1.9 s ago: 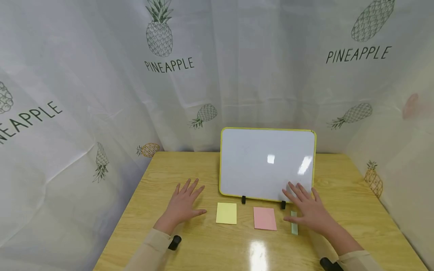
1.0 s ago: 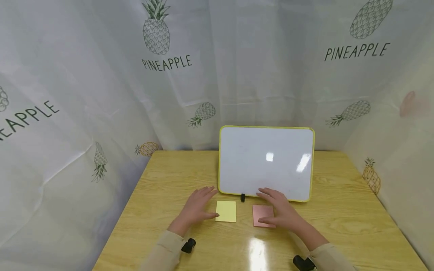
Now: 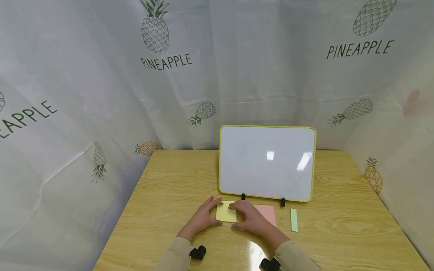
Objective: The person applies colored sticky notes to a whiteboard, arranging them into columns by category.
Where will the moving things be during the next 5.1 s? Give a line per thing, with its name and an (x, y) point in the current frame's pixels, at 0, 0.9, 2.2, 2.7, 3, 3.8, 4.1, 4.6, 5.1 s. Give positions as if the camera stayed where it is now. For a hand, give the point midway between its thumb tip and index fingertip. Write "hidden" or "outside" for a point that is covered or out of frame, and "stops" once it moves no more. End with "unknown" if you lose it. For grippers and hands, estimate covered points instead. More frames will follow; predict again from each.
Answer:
yellow sticky note: (227, 212) (227, 211) (228, 206) (228, 206) (229, 206) (230, 203) (230, 202) (231, 199) (233, 195)
right hand: (231, 220) (231, 221) (235, 213) (237, 210) (237, 209) (239, 207) (239, 207) (241, 204) (244, 200)

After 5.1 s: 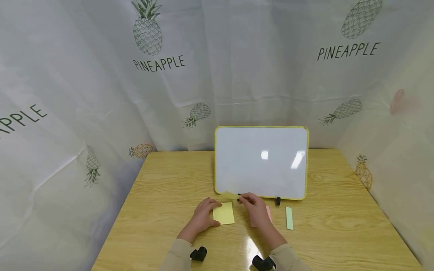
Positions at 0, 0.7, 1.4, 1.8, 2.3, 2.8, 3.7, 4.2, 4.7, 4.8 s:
yellow sticky note: (229, 196) (228, 180) (232, 158) (230, 146) (228, 140) (227, 140) (228, 140) (226, 140) stops
left hand: (222, 218) (220, 192) (220, 162) (220, 154) (219, 147) (219, 141) (223, 144) stops
right hand: (240, 200) (239, 190) (240, 164) (238, 152) (236, 146) (234, 146) (234, 147) (231, 146) (222, 148) (223, 148)

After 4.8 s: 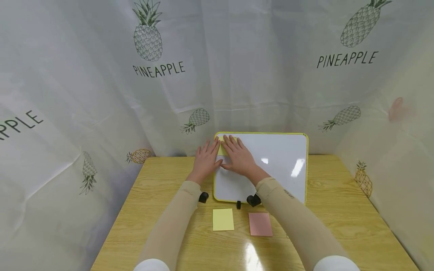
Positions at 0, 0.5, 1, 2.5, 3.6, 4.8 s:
left hand: (222, 152) (222, 152) (221, 154) (221, 210) (222, 225) (221, 222)
right hand: (222, 154) (228, 154) (233, 156) (228, 215) (226, 227) (227, 227)

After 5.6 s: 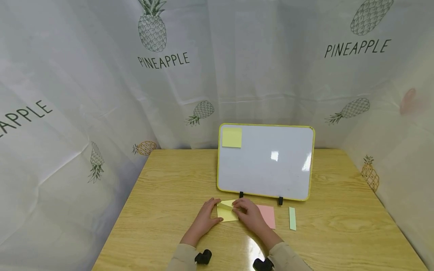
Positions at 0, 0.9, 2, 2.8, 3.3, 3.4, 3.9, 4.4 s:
yellow sticky note: (227, 205) (228, 203) (232, 197) (235, 195) (235, 195) (234, 196) (232, 198) (229, 194)
left hand: (222, 213) (222, 212) (223, 216) (223, 216) (224, 216) (224, 216) (224, 215) (224, 197)
right hand: (233, 213) (236, 208) (241, 202) (244, 202) (245, 202) (244, 202) (241, 205) (239, 198)

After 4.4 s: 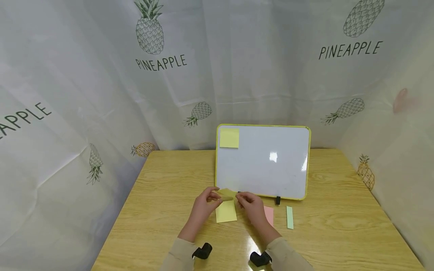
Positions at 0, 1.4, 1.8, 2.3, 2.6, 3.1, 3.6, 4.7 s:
yellow sticky note: (227, 194) (226, 167) (227, 162) stops
left hand: (222, 197) (220, 172) (222, 168) (223, 167) (223, 166) (222, 165) (222, 169) (225, 180)
right hand: (237, 198) (234, 174) (234, 170) (235, 168) (235, 167) (235, 167) (235, 167) (230, 168)

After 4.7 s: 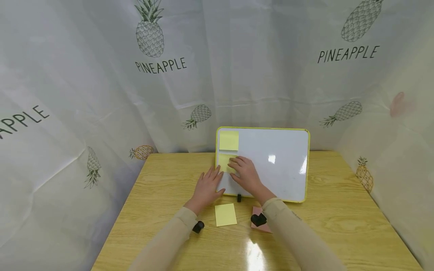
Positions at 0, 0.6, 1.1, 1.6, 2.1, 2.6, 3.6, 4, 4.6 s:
left hand: (224, 183) (224, 183) (225, 183) (224, 182) (223, 184) (223, 196) (224, 223) stops
right hand: (230, 171) (227, 173) (231, 173) (237, 172) (238, 179) (234, 198) (232, 225) stops

